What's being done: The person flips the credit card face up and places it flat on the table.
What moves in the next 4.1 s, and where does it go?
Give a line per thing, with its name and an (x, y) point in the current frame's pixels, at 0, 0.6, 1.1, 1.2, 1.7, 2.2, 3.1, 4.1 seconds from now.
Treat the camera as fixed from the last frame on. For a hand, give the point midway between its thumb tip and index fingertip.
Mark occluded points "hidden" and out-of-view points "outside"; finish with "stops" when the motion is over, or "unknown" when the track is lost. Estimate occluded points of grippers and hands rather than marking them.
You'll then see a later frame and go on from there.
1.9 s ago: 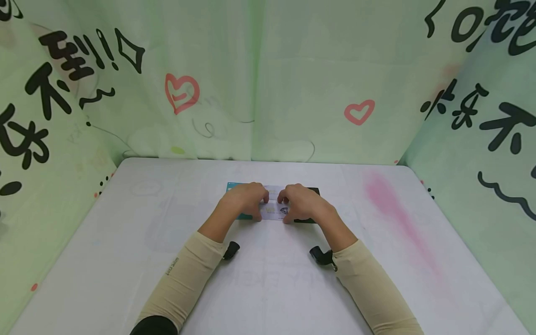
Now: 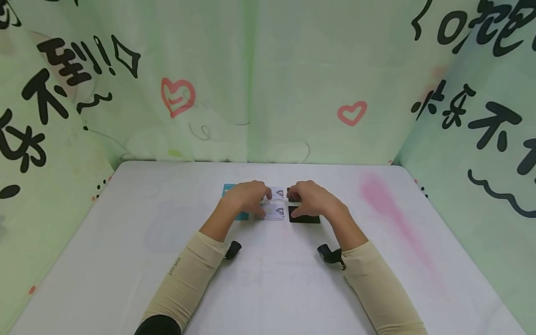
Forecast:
left hand: (275, 206) (282, 207) (290, 207) (292, 208) (296, 212) stops
right hand: (296, 206) (306, 208) (314, 212) (314, 213) (316, 214) stops

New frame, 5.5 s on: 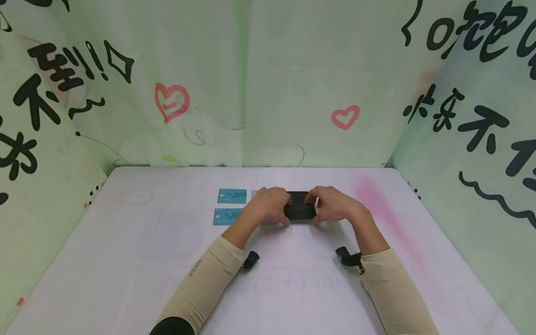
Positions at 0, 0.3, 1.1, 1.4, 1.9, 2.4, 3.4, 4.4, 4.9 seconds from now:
black VIP credit card: (300, 212) (302, 211) (310, 209) (313, 210) (316, 211) (319, 210) stops
right hand: (316, 212) (318, 210) (325, 208) (327, 207) (330, 207) (332, 206) (331, 203) stops

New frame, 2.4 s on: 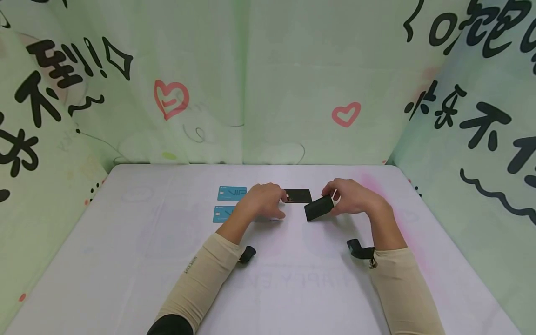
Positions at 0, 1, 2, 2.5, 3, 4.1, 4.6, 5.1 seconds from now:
right hand: (332, 204) (331, 201) (326, 199) (328, 199) (323, 200) (321, 207) (319, 212) (320, 212)

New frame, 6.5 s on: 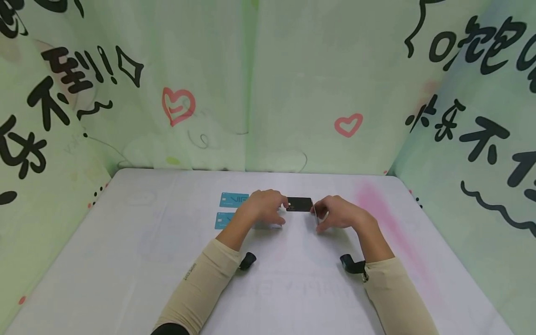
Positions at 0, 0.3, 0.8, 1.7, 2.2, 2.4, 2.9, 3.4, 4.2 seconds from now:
black VIP credit card: (317, 216) (315, 216) (313, 216) (309, 214) (307, 216) (307, 217) (306, 217) (304, 217) (302, 220)
left hand: (293, 213) (293, 214) (293, 214) (298, 213) (303, 212) (305, 213) (304, 214) (300, 216) (297, 221)

